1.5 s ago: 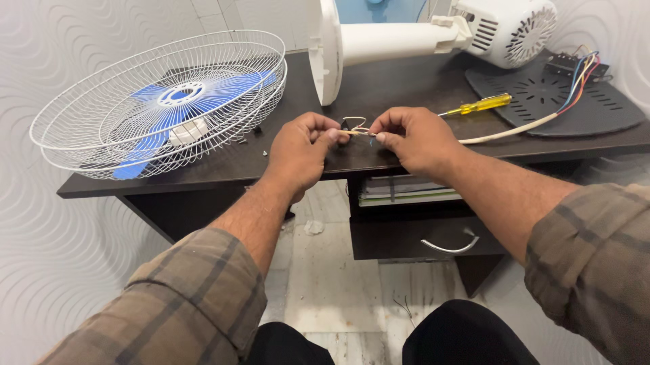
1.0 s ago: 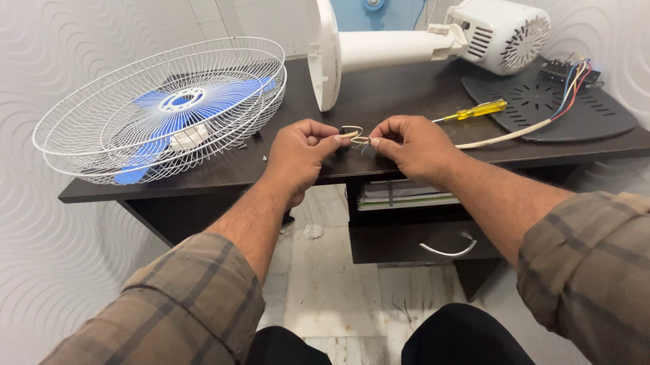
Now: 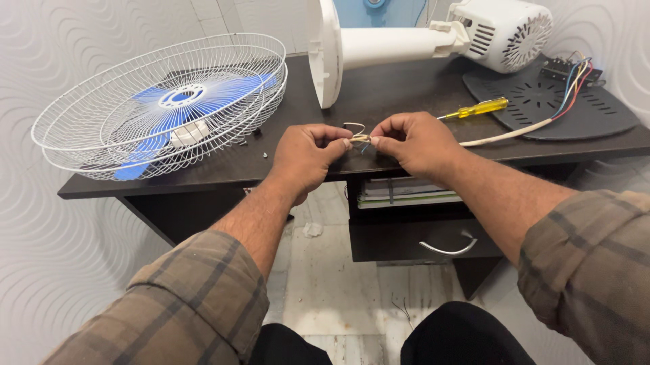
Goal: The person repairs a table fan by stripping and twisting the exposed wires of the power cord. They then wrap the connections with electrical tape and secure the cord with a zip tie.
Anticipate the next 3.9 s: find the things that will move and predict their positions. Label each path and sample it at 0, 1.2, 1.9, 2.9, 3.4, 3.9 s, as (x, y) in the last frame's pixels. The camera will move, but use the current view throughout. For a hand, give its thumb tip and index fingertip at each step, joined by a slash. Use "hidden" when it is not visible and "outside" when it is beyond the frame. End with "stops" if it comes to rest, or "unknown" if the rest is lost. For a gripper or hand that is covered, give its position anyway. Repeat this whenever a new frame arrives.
left hand: (350, 144)/(352, 139) (352, 148)/(356, 148) (362, 150)/(357, 149) (366, 156)/(363, 155) (363, 145)/(362, 149) (367, 151)/(365, 151)
right hand: (373, 143)/(374, 145) (370, 155)/(374, 153) (380, 155)/(378, 139) stops

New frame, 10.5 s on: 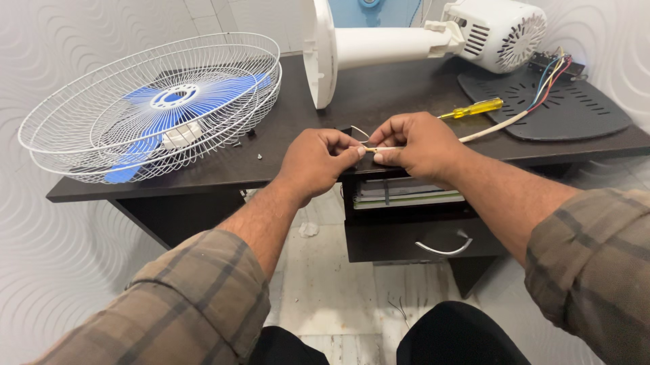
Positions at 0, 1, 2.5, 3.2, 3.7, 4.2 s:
cream cable with colored wires and switch block: (482, 133) (480, 133) (421, 127) (420, 132) (436, 119) (438, 136)
white table fan body: (411, 43) (411, 43) (411, 43) (411, 43) (414, 49) (422, 57)
left hand: (363, 151)/(358, 153) (365, 155)/(359, 152) (313, 148)/(310, 144) (308, 141)/(306, 138) (326, 113)/(304, 78) (348, 124)/(350, 109)
right hand: (379, 157)/(375, 148) (377, 156)/(377, 149) (527, 111)/(521, 108) (559, 80)/(549, 82) (579, 65)/(569, 63) (495, 50)/(507, 69)

